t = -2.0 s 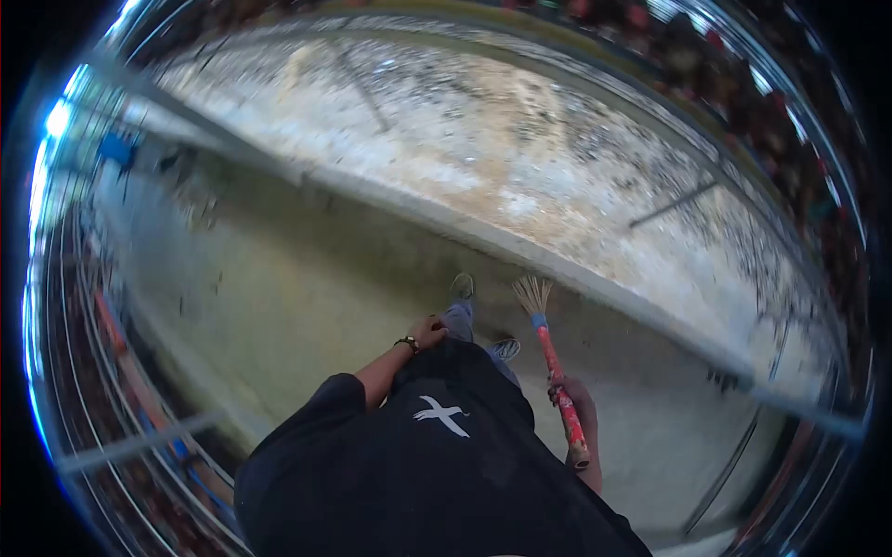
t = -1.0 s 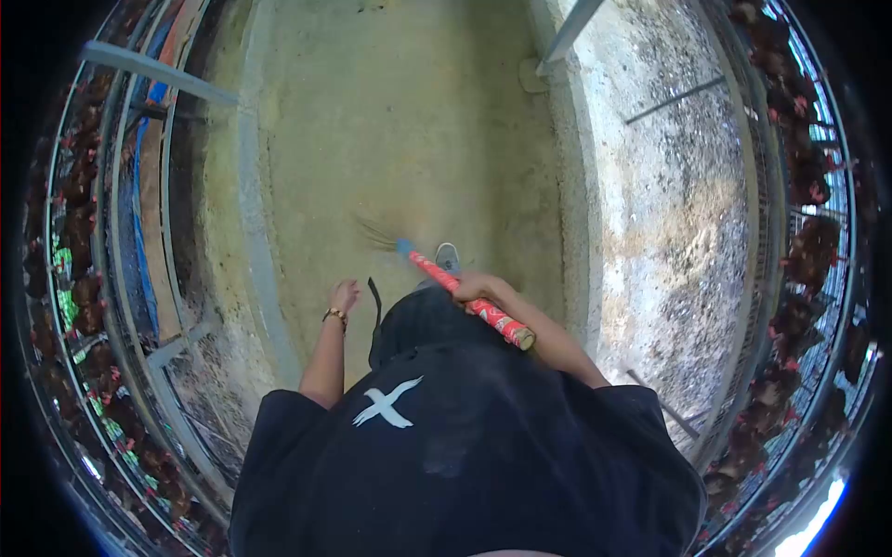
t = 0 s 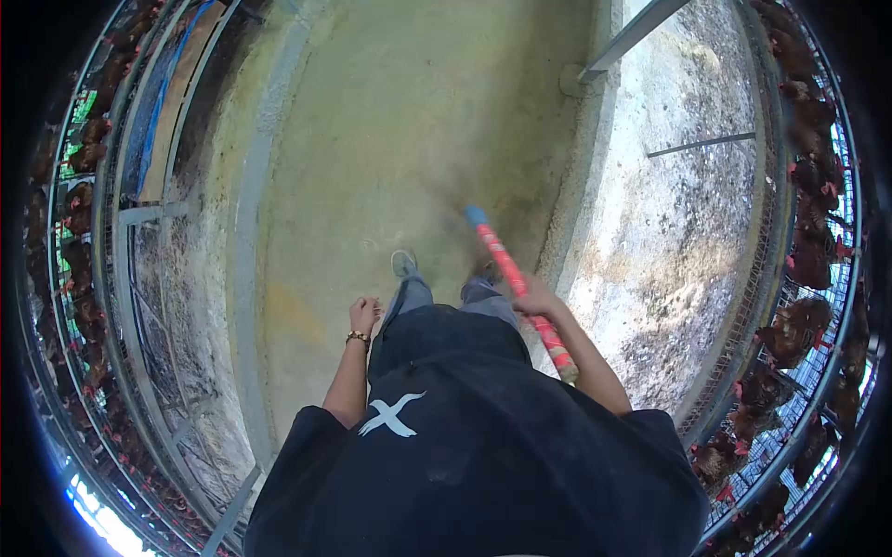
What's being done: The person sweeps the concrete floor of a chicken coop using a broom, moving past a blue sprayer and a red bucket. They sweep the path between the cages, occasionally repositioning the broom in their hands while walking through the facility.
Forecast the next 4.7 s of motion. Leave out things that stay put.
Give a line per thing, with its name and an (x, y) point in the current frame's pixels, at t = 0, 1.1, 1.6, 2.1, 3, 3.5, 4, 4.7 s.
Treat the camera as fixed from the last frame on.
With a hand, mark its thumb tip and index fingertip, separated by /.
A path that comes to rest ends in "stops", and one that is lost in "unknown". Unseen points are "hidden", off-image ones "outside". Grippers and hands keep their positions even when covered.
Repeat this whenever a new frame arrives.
red-handled stick broom: (505, 262) (438, 215) (436, 171) (424, 151) (558, 62) (549, 6) (508, 12) outside
left hand: (375, 300)/(379, 302) (319, 337)/(323, 336) (343, 289)/(343, 289) (363, 246)/(360, 250) (407, 147)/(404, 151) (425, 98)/(424, 105) (405, 27)/(409, 32) (450, 35)/(448, 40)
right hand: (518, 301)/(516, 288) (435, 245)/(438, 241) (462, 210)/(458, 195) (456, 167)/(454, 164) (588, 84)/(589, 83) (603, 29)/(599, 28) (551, 24)/(551, 27) (597, 7)/(596, 7)

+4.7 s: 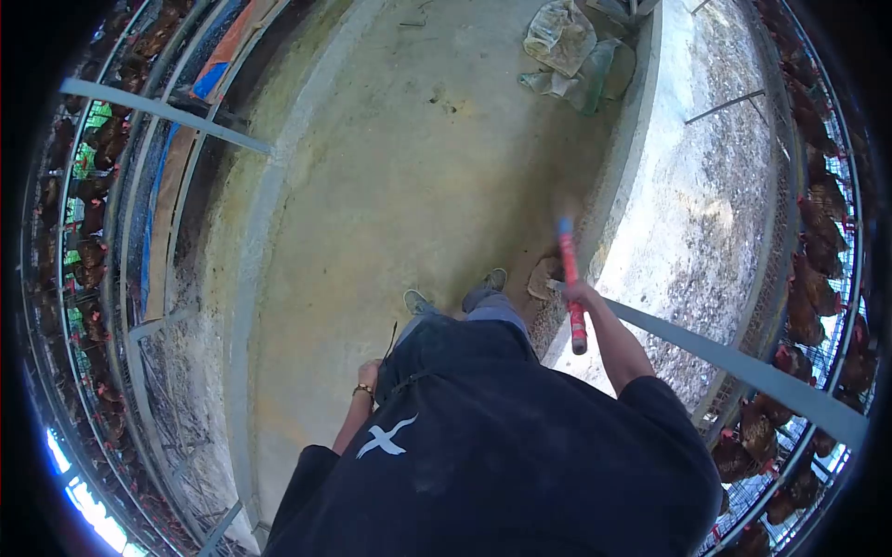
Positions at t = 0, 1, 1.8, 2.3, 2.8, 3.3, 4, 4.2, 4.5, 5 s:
red-handled stick broom: (570, 265) (552, 210) (634, 138) (481, 152) (590, 71) (452, 80) (469, 52) (495, 30) (590, 2) (447, 2)
left hand: (381, 360)/(381, 358) (350, 299)/(355, 300) (379, 252)/(381, 256) (409, 185)/(412, 190) (399, 195)/(398, 197) (374, 155)/(376, 162) (389, 121)/(392, 126) (405, 75)/(407, 80) (413, 68)/(415, 72) (392, 60)/(392, 66)
right hand: (562, 300)/(562, 298) (579, 242)/(580, 243) (650, 165)/(653, 165) (543, 154)/(540, 152) (602, 86)/(606, 85) (518, 79)/(522, 79) (509, 53)/(516, 60) (541, 30)/(552, 38) (603, 8)/(616, 15) outside/(494, 0)

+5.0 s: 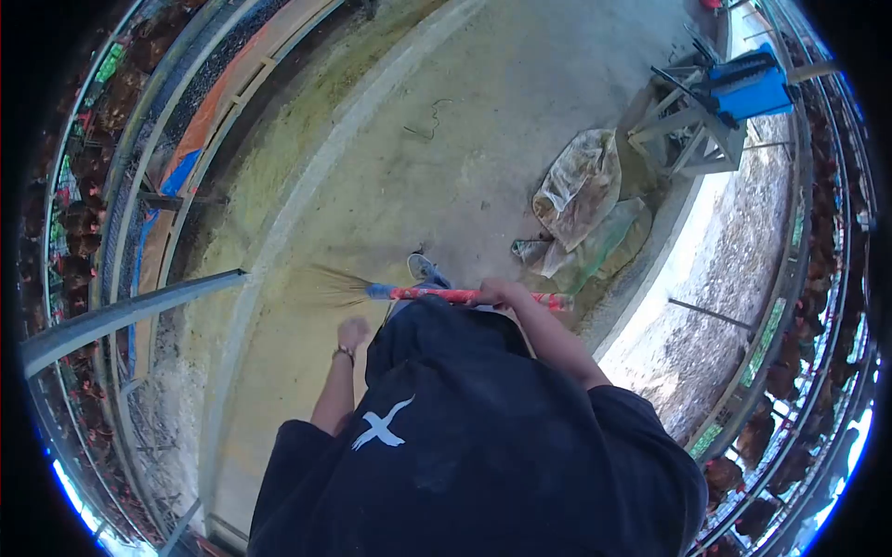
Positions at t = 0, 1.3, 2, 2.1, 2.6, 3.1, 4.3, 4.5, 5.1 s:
red-handled stick broom: (435, 295) (655, 164) (560, 117) (592, 98) (611, 96) (659, 46) (654, 9) (615, 11) outside
left hand: (364, 321)/(364, 325) (439, 216)/(438, 221) (444, 120)/(445, 126) (445, 116)/(446, 122) (482, 106)/(482, 113) (516, 71)/(514, 79) (530, 47)/(531, 49) (560, 20)/(559, 24) (560, 27)/(555, 32)
right hand: (477, 304)/(493, 303) (673, 183)/(672, 186) (594, 123)/(588, 125) (632, 109)/(626, 112) (630, 105)/(630, 108) (681, 60)/(676, 61) (663, 15)/(666, 19) (634, 17)/(633, 22) outside

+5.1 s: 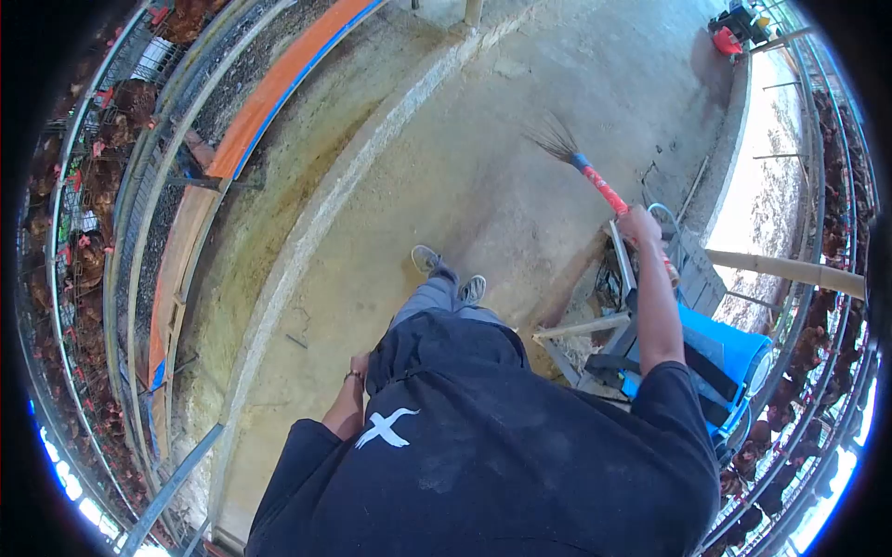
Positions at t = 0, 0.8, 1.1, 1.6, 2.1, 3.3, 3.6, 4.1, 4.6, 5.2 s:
red-handled stick broom: (609, 194) (589, 121) (547, 127) (483, 140) (421, 154) (396, 134) (475, 43) (322, 292) (435, 137) (345, 320)
left hand: (376, 353)/(374, 354) (378, 234)/(381, 237) (447, 297)/(446, 292) (410, 288)/(414, 286) (389, 339)/(390, 339) (366, 301)/(368, 297) (370, 327)/(371, 323) (348, 404)/(350, 401) (427, 401)/(429, 398) (389, 434)/(391, 429)
right hand: (623, 218)/(626, 218) (618, 129)/(618, 133) (571, 133)/(572, 133) (527, 121)/(533, 121) (445, 150)/(445, 140) (441, 99)/(449, 89) (495, 39)/(506, 32) (340, 278)/(345, 264) (472, 132)/(480, 125) (380, 312)/(391, 309)

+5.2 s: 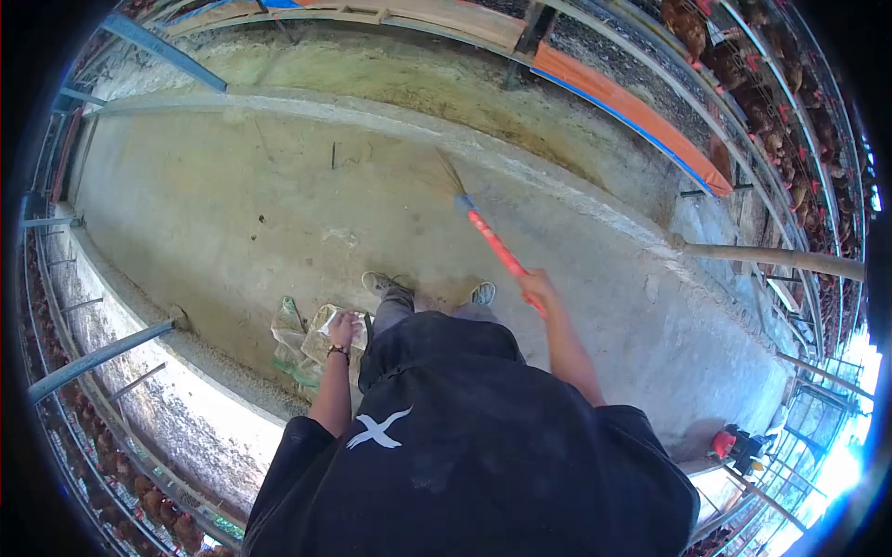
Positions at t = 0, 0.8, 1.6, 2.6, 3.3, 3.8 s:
red-handled stick broom: (493, 241) (381, 192) (381, 166) (283, 183) (365, 234) (497, 407)
left hand: (350, 314)/(354, 313) (280, 318)/(284, 317) (269, 269)/(275, 270) (205, 252)/(209, 252) (237, 246)/(244, 249) (309, 182)/(312, 183)
right hand: (520, 278)/(523, 287) (411, 210)/(423, 209) (402, 179)/(419, 182) (298, 196)/(310, 204) (360, 281)/(375, 296) (492, 450)/(499, 451)

